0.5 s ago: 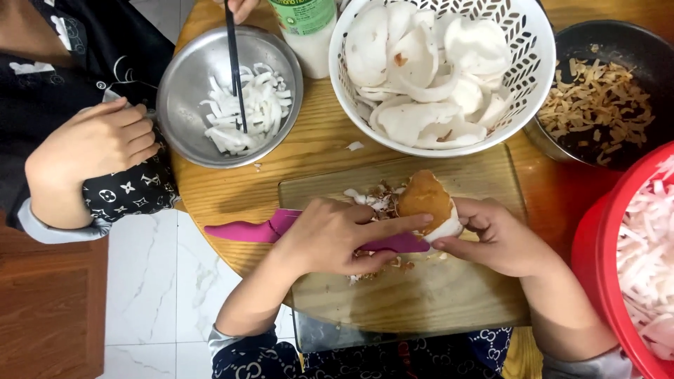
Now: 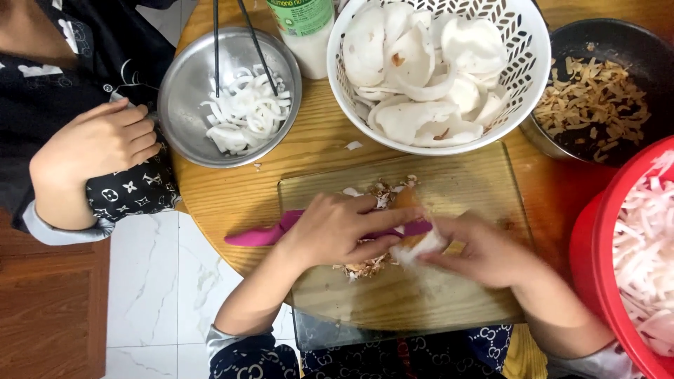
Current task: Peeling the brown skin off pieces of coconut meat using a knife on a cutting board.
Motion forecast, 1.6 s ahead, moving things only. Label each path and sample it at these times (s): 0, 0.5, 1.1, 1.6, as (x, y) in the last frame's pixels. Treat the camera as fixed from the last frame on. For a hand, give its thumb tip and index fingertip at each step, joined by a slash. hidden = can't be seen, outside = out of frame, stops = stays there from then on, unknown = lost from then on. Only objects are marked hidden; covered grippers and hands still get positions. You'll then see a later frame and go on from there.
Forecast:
coconut piece with brown skin: (417, 230) (422, 194) stops
right hand: (418, 253)/(414, 249) (419, 230)/(411, 217) (423, 234)/(417, 223) (420, 233)/(413, 217)

